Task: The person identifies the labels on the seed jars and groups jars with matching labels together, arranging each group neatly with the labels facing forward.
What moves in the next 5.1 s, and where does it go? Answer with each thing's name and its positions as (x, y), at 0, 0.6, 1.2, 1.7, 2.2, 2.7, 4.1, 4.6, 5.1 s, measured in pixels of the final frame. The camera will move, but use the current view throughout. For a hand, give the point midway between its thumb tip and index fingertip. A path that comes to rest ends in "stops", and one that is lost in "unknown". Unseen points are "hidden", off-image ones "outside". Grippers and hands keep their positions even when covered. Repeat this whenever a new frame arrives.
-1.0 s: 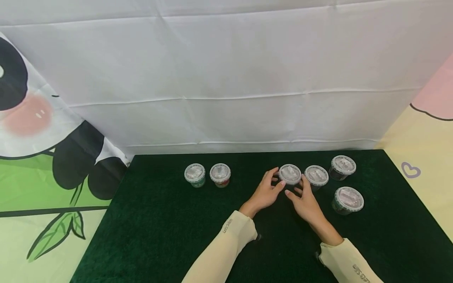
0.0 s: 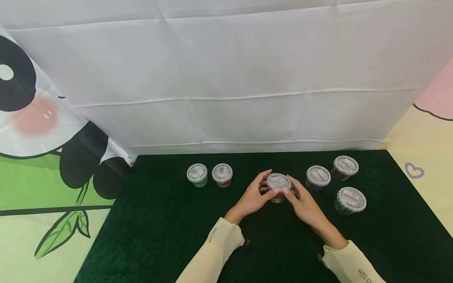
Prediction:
seed jar with red label: (278, 186) (264, 190) (259, 193) (257, 195) (252, 192) (253, 192) (250, 179) (244, 174) (243, 175)
left hand: (267, 179) (256, 183) (249, 185) (244, 184) (241, 182) (243, 184) (240, 176) (235, 173) (234, 173)
right hand: (279, 183) (266, 183) (259, 184) (258, 183) (256, 183) (255, 183) (250, 175) (243, 171) (241, 171)

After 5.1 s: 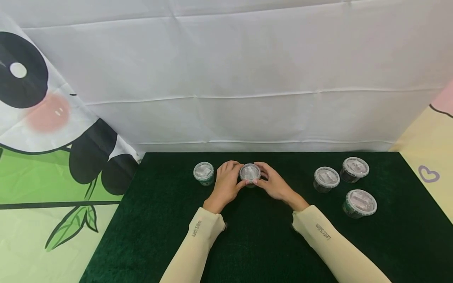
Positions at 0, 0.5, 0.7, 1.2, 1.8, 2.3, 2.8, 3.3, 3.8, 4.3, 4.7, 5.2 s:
left hand: (240, 173) (243, 172) (249, 175) (266, 188) (277, 192) (283, 195) (288, 192) (294, 189) (298, 186) (301, 183) (306, 180) (309, 179)
right hand: (248, 170) (250, 170) (254, 170) (270, 177) (282, 187) (292, 191) (303, 195) (315, 196) (322, 194) (323, 188) (325, 185) (325, 183)

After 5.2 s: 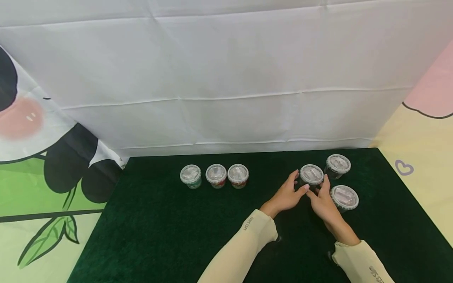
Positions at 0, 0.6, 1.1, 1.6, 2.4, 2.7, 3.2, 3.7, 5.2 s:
seed jar with purple label: (311, 178) (305, 180) (291, 185) (277, 191) (265, 197) (264, 198) (259, 202) (255, 203) (255, 207)
left hand: (296, 177) (290, 178) (280, 181) (269, 187) (257, 192) (252, 191) (248, 193) (244, 194) (244, 196)
right hand: (310, 181) (304, 181) (291, 185) (277, 188) (266, 191) (265, 190) (261, 193) (257, 195) (255, 196)

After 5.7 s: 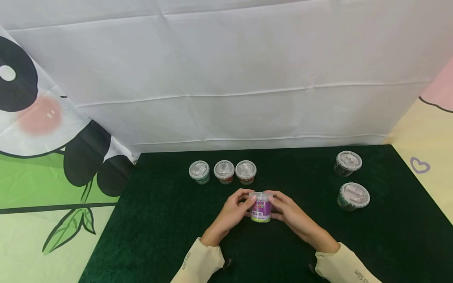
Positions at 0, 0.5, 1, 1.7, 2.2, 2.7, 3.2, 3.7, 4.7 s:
seed jar with purple label: (261, 207) (247, 207) (230, 211) (223, 217) stops
left hand: (248, 193) (235, 196) (218, 204) (212, 214) (211, 214) (217, 203) (235, 203) (257, 209) (288, 206)
right hand: (260, 193) (247, 196) (229, 202) (222, 211) (220, 211) (235, 204) (260, 199) (280, 200) (307, 207)

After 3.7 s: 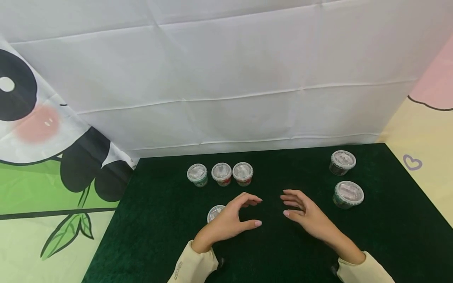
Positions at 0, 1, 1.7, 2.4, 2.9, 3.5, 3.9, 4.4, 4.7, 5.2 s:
seed jar with teal label: (348, 195) (348, 195) (348, 195) (348, 195) (348, 195) (348, 195) (347, 195) (343, 195) (334, 196) (318, 198)
left hand: (254, 209) (285, 205) (301, 201) (312, 198) (317, 196) (325, 194) (334, 195) (329, 194) (320, 194) (305, 192)
right hand: (276, 200) (303, 206) (327, 214) (350, 207) (355, 197) (350, 193) (347, 193) (342, 193) (334, 192) (317, 194)

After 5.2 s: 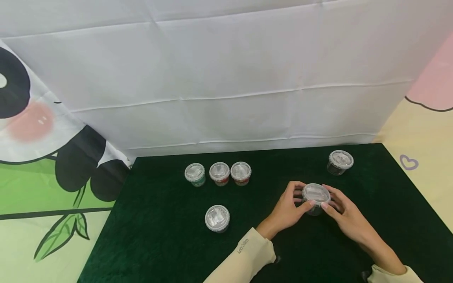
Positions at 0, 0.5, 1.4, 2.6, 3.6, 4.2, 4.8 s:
seed jar with teal label: (316, 198) (307, 200) (283, 204) (264, 207) (259, 204) (257, 204) (261, 205)
left hand: (303, 191) (295, 194) (273, 198) (254, 198) (245, 193) stops
right hand: (315, 194) (305, 195) (283, 199) (265, 197) (259, 192) stops

